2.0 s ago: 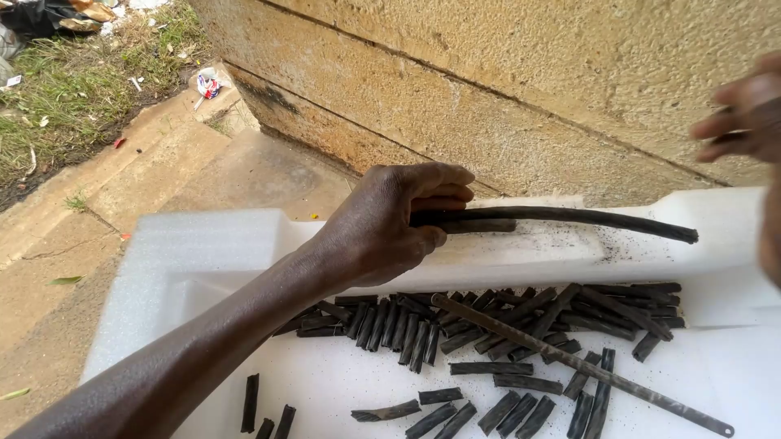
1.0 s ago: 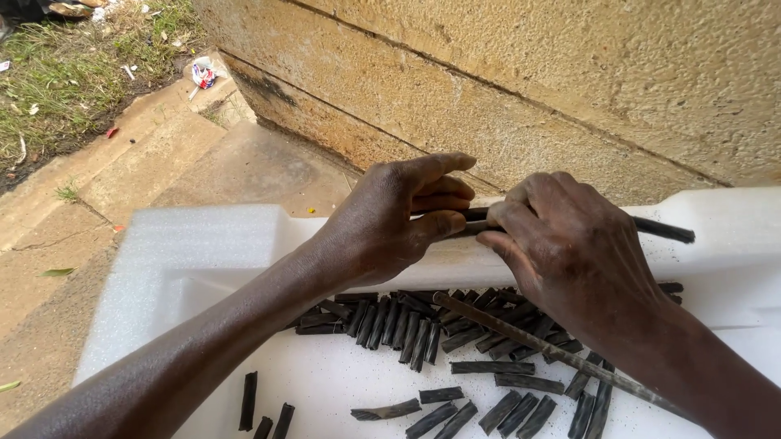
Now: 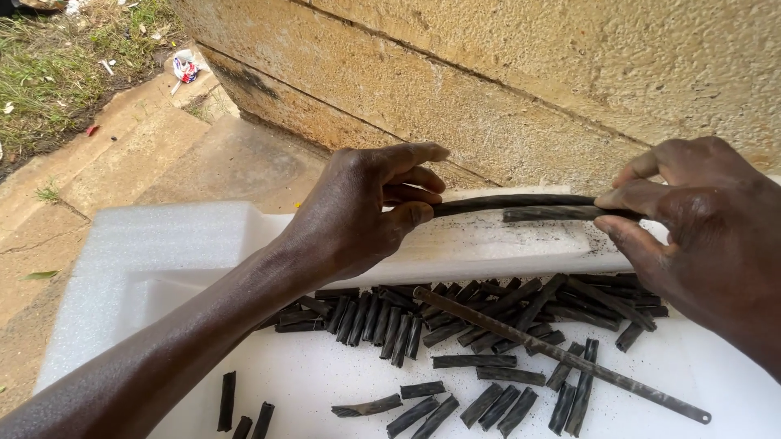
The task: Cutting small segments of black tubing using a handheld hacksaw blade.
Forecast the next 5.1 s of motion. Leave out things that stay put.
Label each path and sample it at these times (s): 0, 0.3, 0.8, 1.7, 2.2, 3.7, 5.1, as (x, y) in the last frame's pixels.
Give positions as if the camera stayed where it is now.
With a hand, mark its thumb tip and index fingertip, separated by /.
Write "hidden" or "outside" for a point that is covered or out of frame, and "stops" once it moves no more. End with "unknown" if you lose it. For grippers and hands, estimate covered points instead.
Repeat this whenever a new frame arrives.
long black tube: (527, 200) (530, 198) (542, 195) (533, 191) (520, 192) (519, 199) (537, 188)
short black tube segment: (566, 213) (563, 212) (570, 210) (552, 204) (571, 204) hidden hidden
hacksaw blade: (561, 355) (561, 355) (561, 355) (561, 355) (561, 355) (541, 348) (522, 235)
left hand: (427, 212)/(447, 150) (427, 210)/(449, 156) (512, 187)/(490, 219) (499, 207)/(465, 214) (474, 208)/(469, 219) (491, 210)/(484, 213) (496, 212)/(486, 174)
right hand: (598, 222)/(603, 201) (588, 221)/(591, 208) (596, 221)/(594, 205) (579, 226)/(572, 195) (596, 210)/(595, 194) (546, 370)/(543, 329) (532, 244)/(517, 181)

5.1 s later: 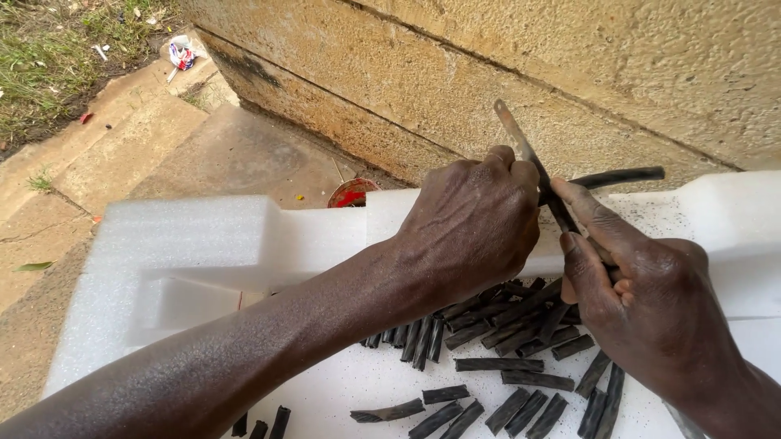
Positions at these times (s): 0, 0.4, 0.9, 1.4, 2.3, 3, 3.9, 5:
long black tube: (574, 184) (584, 186) (572, 186) (568, 184) (553, 184) (553, 182) (558, 177) (534, 194)
hacksaw blade: (576, 237) (581, 241) (580, 241) (583, 244) (572, 245) (570, 238) (568, 234) (581, 217)
left hand: (527, 209)/(517, 168) (498, 207)/(522, 180) (522, 210)/(516, 197) (512, 206)/(512, 194) (515, 208)/(504, 216) (506, 200)/(527, 203) (510, 197)/(523, 207) (523, 202)/(509, 213)
right hand: (570, 244)/(553, 176) (580, 249)/(560, 179) (582, 254)/(569, 184) (583, 259)/(568, 193) (579, 258)/(560, 192) (581, 248)/(547, 185) (582, 241)/(546, 182) (548, 213)/(521, 152)

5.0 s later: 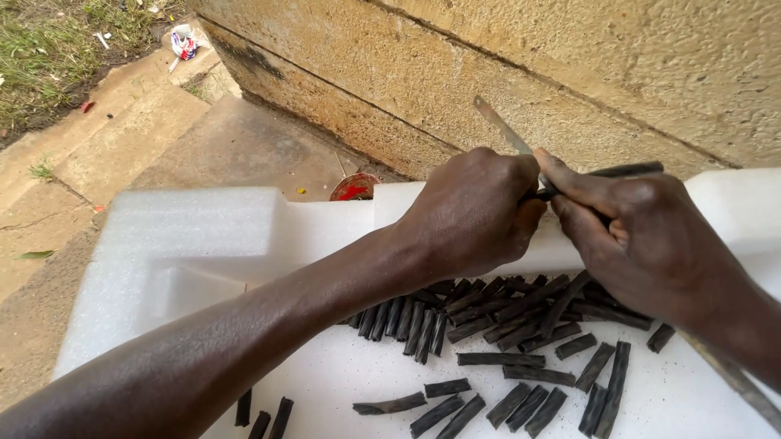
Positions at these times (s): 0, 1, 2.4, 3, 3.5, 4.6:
long black tube: (548, 193) (548, 193) (569, 182) (553, 193) (568, 183) (574, 182)
hacksaw blade: (598, 216) (601, 222) (651, 296) (608, 233) (627, 259) (594, 242)
right hand: (563, 211)/(536, 150) (565, 217)/(541, 156) (639, 292)/(617, 228) (571, 225)/(546, 163) (622, 256)/(589, 193) (599, 255)/(567, 187)

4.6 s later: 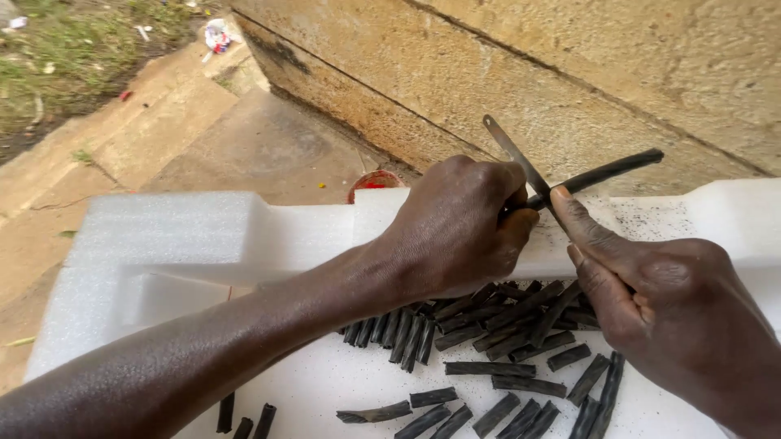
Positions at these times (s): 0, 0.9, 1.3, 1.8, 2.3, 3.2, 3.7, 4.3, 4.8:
long black tube: (561, 188) (578, 192) (573, 199) (555, 213) (574, 203) (569, 192) (570, 196) (571, 197) (587, 199)
hacksaw blade: (583, 251) (570, 240) (635, 282) (571, 226) (625, 277) (574, 240) (627, 276) (584, 256) (605, 255)
left hand: (524, 214)/(504, 227) (533, 221)/(512, 232) (534, 220)/(513, 230) (542, 224)/(520, 239) (539, 227)/(527, 236) (537, 215)/(538, 225) (534, 217)/(522, 233) (530, 221)/(515, 238) (533, 217)/(544, 217)
right hand: (589, 264)/(556, 193) (589, 258)/(554, 182) (636, 281)/(593, 212) (588, 255)/(563, 184) (617, 283)/(587, 210) (592, 282)/(568, 205) (630, 286)/(596, 216) (589, 268)/(569, 197) (623, 279)/(587, 212)

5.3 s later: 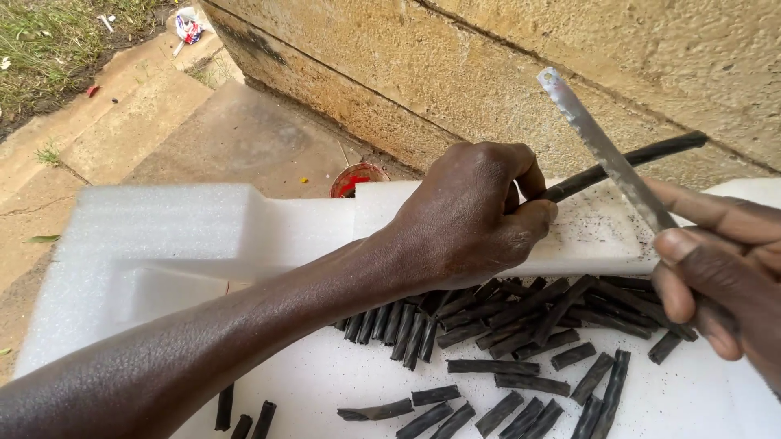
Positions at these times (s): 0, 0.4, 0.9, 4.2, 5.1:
long black tube: (580, 182) (577, 187) (584, 182) (579, 182) (591, 194)
hacksaw blade: (664, 224) (649, 231) (623, 246) (718, 238) (624, 264)
left hand: (550, 209)/(539, 214) (552, 215)/(540, 214) (542, 213)/(543, 202) (549, 205)/(557, 197) (551, 226)/(565, 223)
right hand: (666, 240)/(635, 186) (649, 243)/(632, 188) (616, 255)/(605, 206) (684, 270)/(672, 203) (634, 284)/(614, 211)

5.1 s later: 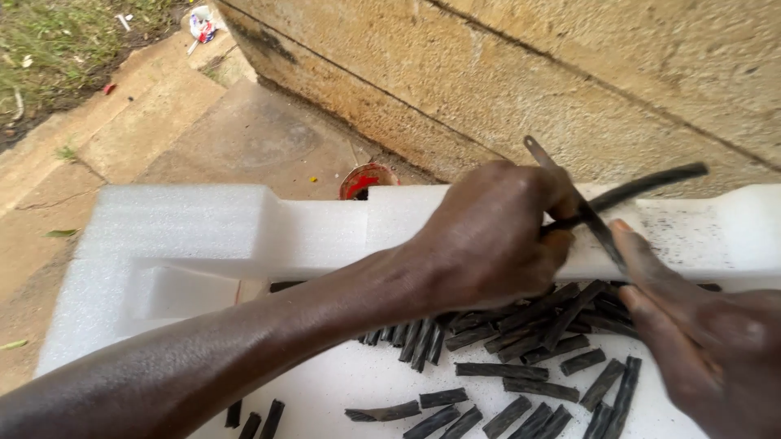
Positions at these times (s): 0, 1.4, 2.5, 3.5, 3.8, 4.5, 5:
long black tube: (596, 205) (599, 207) (598, 212) (596, 210) (604, 211) stops
hacksaw blade: (627, 276) (681, 313) (621, 284) (680, 269) (646, 281) (667, 311) (691, 313)
left hand: (554, 236)/(569, 233) (553, 232)/(558, 232) (557, 239)/(556, 242) (565, 239)/(557, 234) (559, 244)/(546, 238) (544, 242)/(557, 248) (554, 240)/(557, 253)
right hand: (638, 296)/(618, 222) (684, 324)/(645, 242) (625, 298)/(607, 220) (675, 287)/(662, 207) (643, 294)/(626, 213) (669, 319)/(632, 237) (697, 337)/(659, 260)

